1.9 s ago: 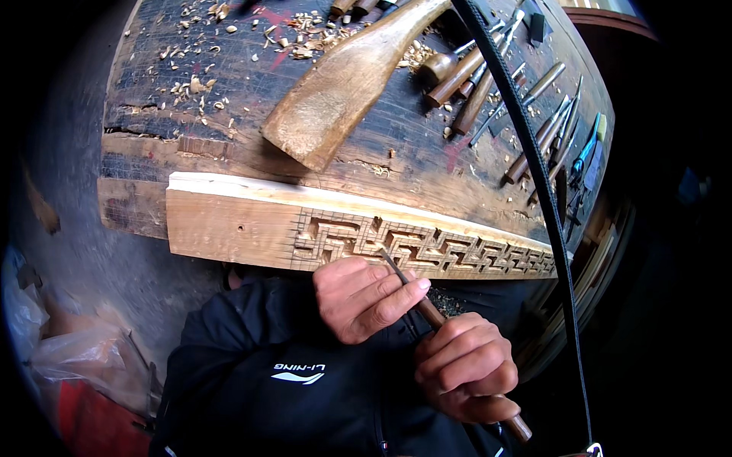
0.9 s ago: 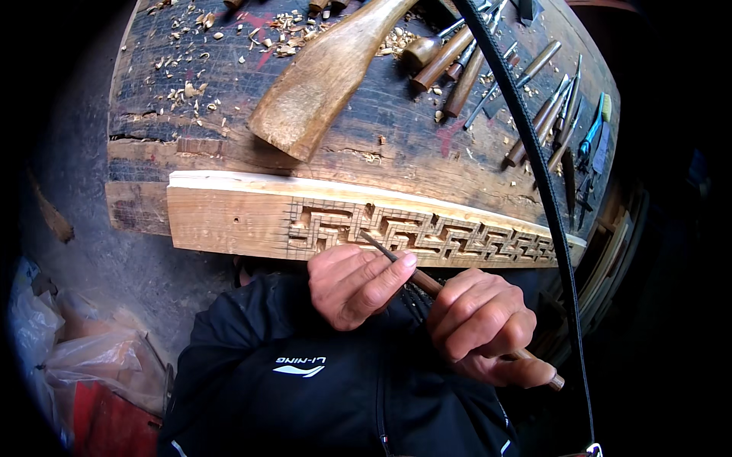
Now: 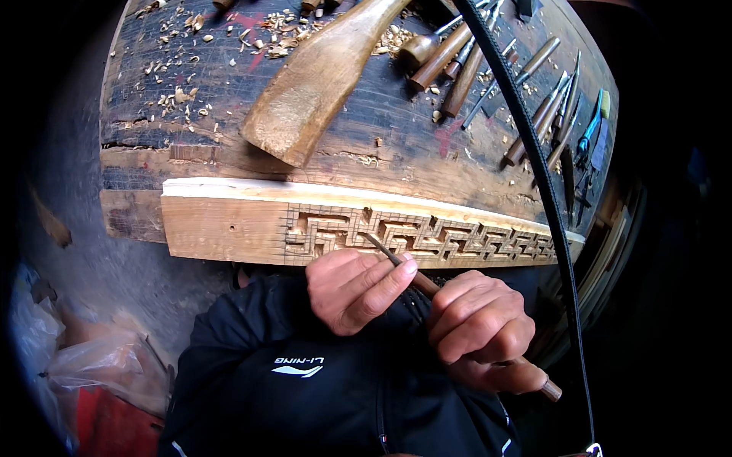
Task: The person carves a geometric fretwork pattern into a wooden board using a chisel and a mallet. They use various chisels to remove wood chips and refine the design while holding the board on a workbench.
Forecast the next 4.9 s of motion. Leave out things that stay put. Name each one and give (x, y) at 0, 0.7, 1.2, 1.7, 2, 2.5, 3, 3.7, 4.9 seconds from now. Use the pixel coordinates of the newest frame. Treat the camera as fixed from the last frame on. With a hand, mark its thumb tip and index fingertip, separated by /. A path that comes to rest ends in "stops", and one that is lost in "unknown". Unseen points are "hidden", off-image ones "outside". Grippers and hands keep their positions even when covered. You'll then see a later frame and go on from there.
narrow chisel with brown wooden handle: (433, 291) (425, 303) (431, 307) (434, 283) (430, 280) (418, 313) (436, 311) (477, 299) (467, 298)
left hand: (395, 278)/(410, 263) (397, 283)/(401, 263) (409, 277)/(415, 261) (404, 264)/(411, 248) (404, 266)/(406, 247) (399, 278)/(385, 252) (409, 278)/(433, 264) (446, 280)/(468, 253) (437, 292)/(459, 268)
right hand: (555, 381)/(472, 357) (485, 390)/(446, 354) (481, 426)/(458, 381) (543, 390)/(472, 348) (542, 387)/(465, 344) (425, 404)/(408, 351) (503, 421)/(450, 380) (553, 397)/(493, 365) (539, 404)/(481, 365)

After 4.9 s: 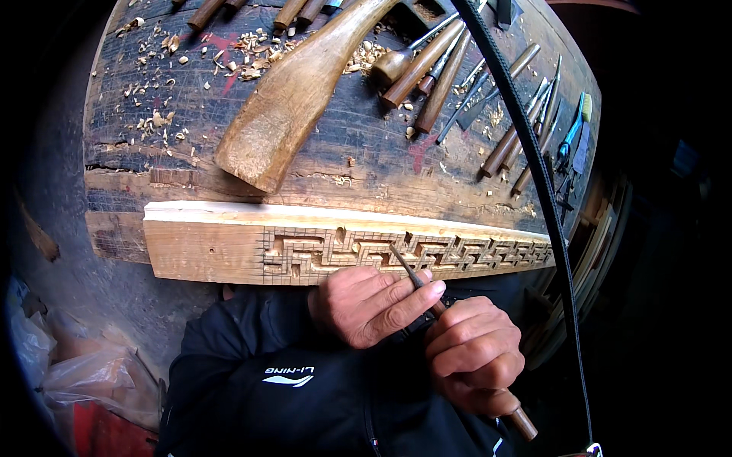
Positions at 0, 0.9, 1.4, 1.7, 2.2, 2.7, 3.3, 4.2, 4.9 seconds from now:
narrow chisel with brown wooden handle: (443, 313) (436, 314) (439, 310) (447, 300) (441, 305) (403, 321) (450, 335) (460, 307) (452, 318)
left hand: (415, 305)/(435, 283) (414, 301)/(434, 282) (413, 300)/(434, 278) (415, 293)/(438, 265) (408, 292)/(435, 259) (403, 301)/(405, 280) (425, 311)/(450, 293) (426, 292)/(451, 268) (423, 294)/(448, 269)
right hand: (516, 414)/(459, 377) (480, 430)/(444, 381) (502, 408)/(453, 376) (547, 382)/(478, 359) (524, 383)/(465, 351) (459, 428)/(431, 386) (494, 447)/(458, 397) (552, 404)/(487, 370) (481, 393)/(460, 384)

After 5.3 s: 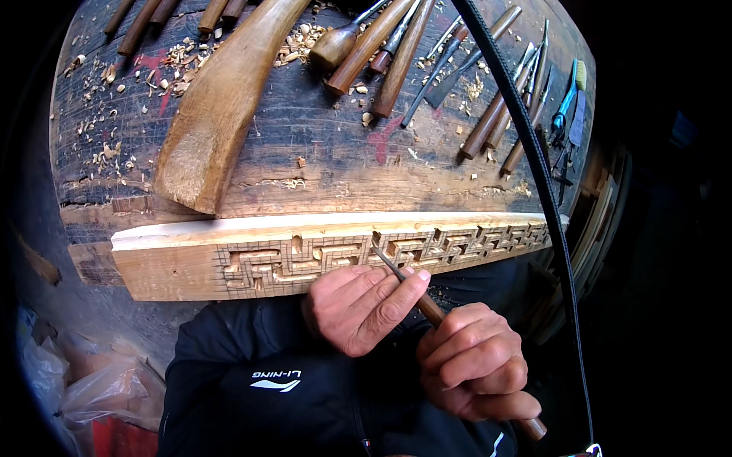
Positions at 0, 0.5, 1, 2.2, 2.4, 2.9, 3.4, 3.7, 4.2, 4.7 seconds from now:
narrow chisel with brown wooden handle: (437, 316) (427, 313) (419, 315) (425, 307) (425, 312) (413, 336) (411, 333) (412, 329) (406, 330) (415, 312)
left hand: (398, 293)/(425, 269) (397, 293)/(414, 265) (402, 291)/(408, 266) (398, 289)/(414, 259) (400, 288)/(413, 258) (399, 315)/(418, 300) (401, 313)/(414, 290) (410, 310)/(415, 285) (411, 312)/(412, 286) (406, 298)/(413, 273)
right hand: (543, 416)/(465, 385) (534, 431)/(447, 386) (501, 438)/(431, 380) (538, 410)/(449, 379) (512, 416)/(440, 372) outside/(417, 408) outside/(421, 403) outside/(414, 398) outside/(406, 402) (489, 425)/(430, 378)

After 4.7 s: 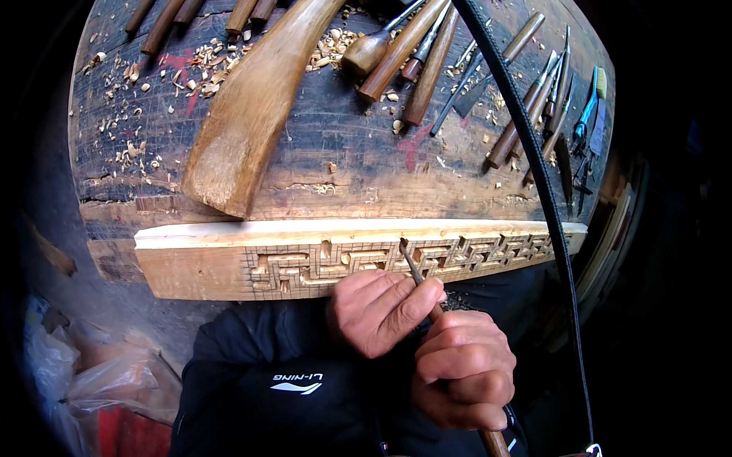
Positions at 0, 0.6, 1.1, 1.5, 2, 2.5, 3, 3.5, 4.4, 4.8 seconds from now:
narrow chisel with brown wooden handle: (439, 318) (448, 342) (450, 333) (447, 329) (438, 332) (433, 330) (442, 327) (428, 334) (439, 355) (439, 346)
left hand: (429, 303)/(437, 279) (405, 312)/(441, 297) (403, 302)/(437, 286) (403, 305)/(439, 289) (409, 299)/(429, 288) (414, 306)/(431, 288) (411, 302)/(435, 287) (416, 311)/(439, 294) (426, 330)/(451, 322) (406, 312)/(437, 303)
right hand: (505, 429)/(450, 383) (464, 453)/(460, 413) (515, 443)/(468, 395) (512, 440)/(455, 392) (497, 456)/(440, 398) outside/(423, 395) (505, 447)/(443, 393) outside/(417, 395) outside/(437, 409) outside/(447, 407)

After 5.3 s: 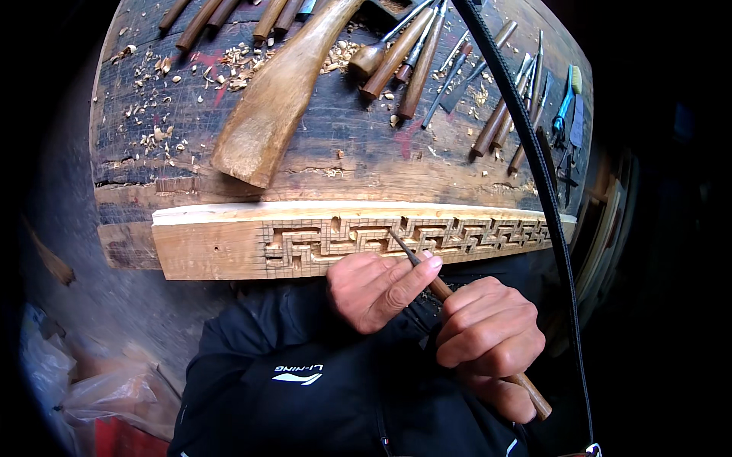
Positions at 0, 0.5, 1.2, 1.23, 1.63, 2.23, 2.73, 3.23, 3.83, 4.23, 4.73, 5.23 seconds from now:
narrow chisel with brown wooden handle: (447, 297) (454, 289) (448, 275) (448, 275) (439, 311) (430, 316) (425, 311) (439, 294) (428, 335) (433, 332) (420, 332) (413, 325)
left hand: (411, 282)/(436, 254) (415, 275)/(434, 250) (406, 267)/(425, 235) (406, 268)/(425, 235) (420, 293)/(436, 273) (417, 292)/(430, 269) (418, 287)/(430, 263) (416, 265)/(427, 233) (407, 307)/(432, 298) (409, 311)/(438, 295) (391, 309)/(418, 295) (386, 304)/(401, 279)
right hand: (532, 422)/(465, 366) (565, 401)/(495, 351) (575, 354)/(484, 329) (575, 351)/(484, 328) (537, 405)/(467, 374) (478, 436)/(445, 378) (468, 436)/(433, 375) (506, 359)/(460, 344) (467, 442)/(447, 395) (460, 433)/(443, 389) (467, 434)/(438, 386) (462, 443)/(431, 382)

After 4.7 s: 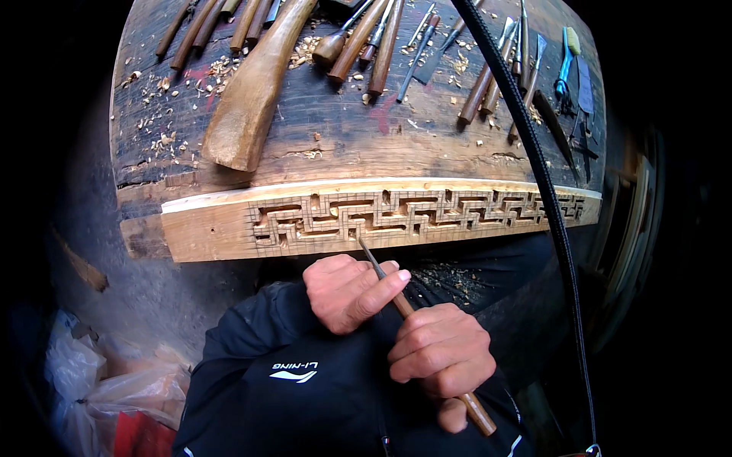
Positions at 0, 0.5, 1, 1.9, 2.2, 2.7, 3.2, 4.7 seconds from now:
narrow chisel with brown wooden handle: (408, 313) (394, 302) (375, 309) (433, 285) (427, 271) (416, 259) (444, 291) (469, 292)
left hand: (389, 293)/(406, 272) (383, 287)/(388, 256) (381, 287)/(379, 262) (388, 260)/(411, 241) (384, 251)/(404, 228) (383, 246)/(388, 221) (409, 272)/(433, 250) (439, 277)/(461, 254)
right hand: (448, 435)/(429, 376) (420, 442)/(410, 367) (350, 426)/(374, 365) (552, 370)/(470, 347) (560, 358)/(475, 329) (525, 363)/(455, 320) (513, 406)/(475, 360) (507, 398)/(480, 354)

